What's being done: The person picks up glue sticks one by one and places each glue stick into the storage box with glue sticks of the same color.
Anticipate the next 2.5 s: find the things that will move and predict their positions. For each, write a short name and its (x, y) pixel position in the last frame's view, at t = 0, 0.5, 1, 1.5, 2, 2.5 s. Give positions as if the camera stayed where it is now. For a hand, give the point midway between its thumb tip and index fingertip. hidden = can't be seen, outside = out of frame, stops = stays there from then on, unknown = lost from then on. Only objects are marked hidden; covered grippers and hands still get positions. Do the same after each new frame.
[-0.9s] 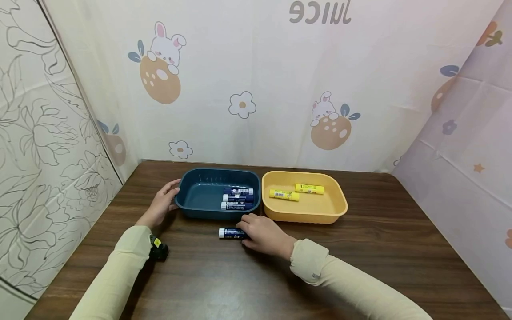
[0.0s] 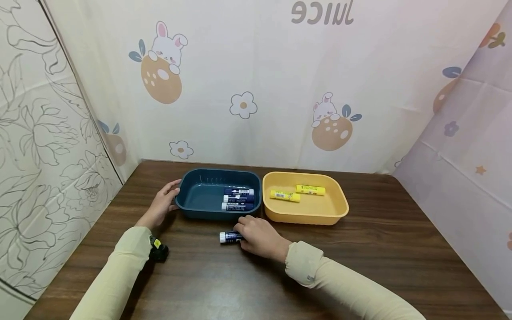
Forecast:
dark blue glue stick with white end: (238, 236) (237, 231) (239, 213) (240, 190) (240, 190) (238, 197)
right hand: (245, 238) (245, 231) (248, 213) (248, 193) (246, 192) (245, 196)

